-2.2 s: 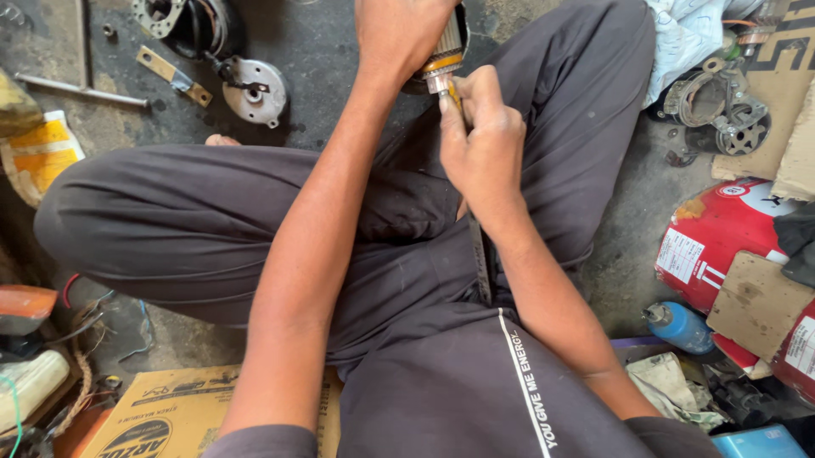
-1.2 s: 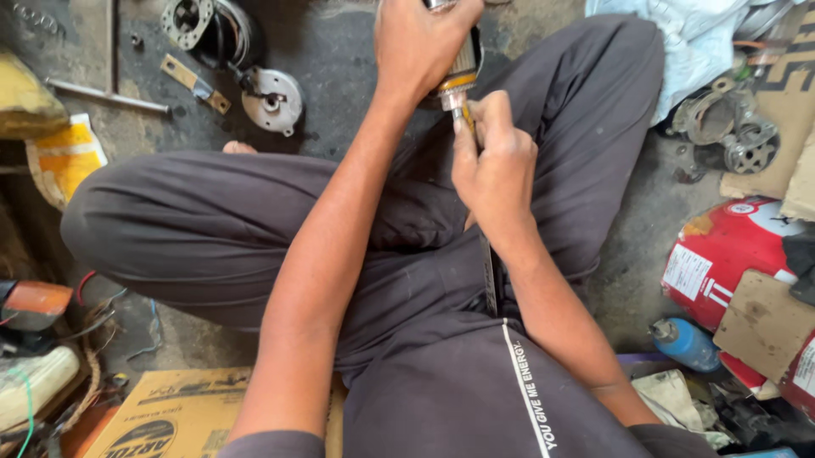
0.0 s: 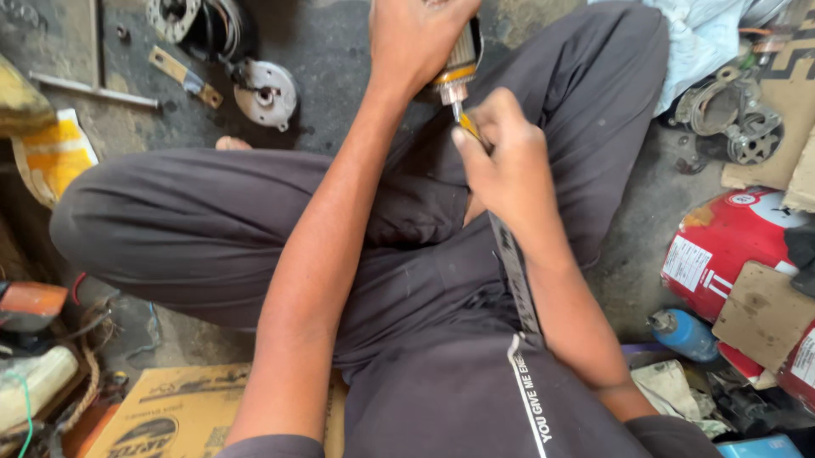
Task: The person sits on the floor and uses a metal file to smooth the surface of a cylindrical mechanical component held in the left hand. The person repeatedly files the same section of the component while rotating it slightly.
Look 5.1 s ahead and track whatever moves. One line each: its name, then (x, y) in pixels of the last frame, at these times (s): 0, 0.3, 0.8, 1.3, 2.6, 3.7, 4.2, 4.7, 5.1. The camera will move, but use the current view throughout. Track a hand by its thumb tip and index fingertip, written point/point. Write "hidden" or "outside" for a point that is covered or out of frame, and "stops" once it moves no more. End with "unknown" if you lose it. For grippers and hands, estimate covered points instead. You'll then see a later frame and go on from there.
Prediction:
metal motor armature with yellow band: (451, 25) outside outside outside outside outside stops
hacksaw blade with yellow tip: (500, 232) (566, 189) (546, 170) (533, 203) (512, 217) (531, 205) (495, 214) (492, 219) (491, 222)
left hand: outside/(440, 4) outside outside outside outside outside outside outside outside
right hand: (465, 129)/(484, 123) (607, 77)/(593, 79) (559, 83)/(564, 83) (507, 105)/(523, 83) (483, 124)/(491, 110) (540, 94)/(548, 67) (476, 113)/(487, 106) (470, 114)/(478, 107) (469, 115)/(478, 109)

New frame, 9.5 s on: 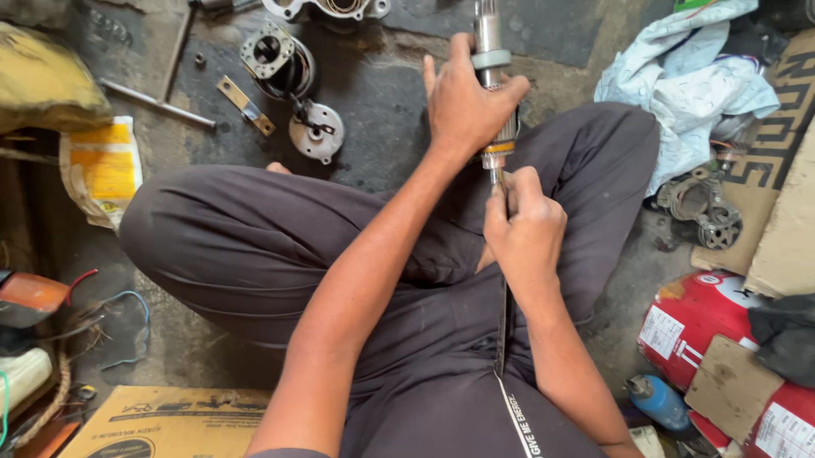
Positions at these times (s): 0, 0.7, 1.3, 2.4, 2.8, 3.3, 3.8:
hacksaw blade with yellow tip: (504, 277) (506, 273) (509, 277) (506, 276) (501, 268) (509, 272) (531, 276)
right hand: (495, 181)/(504, 183) (497, 179)/(507, 182) (499, 181)/(511, 185) (496, 179)/(508, 184) (497, 178)/(508, 185) (495, 178)/(506, 182) (533, 190)/(542, 185)

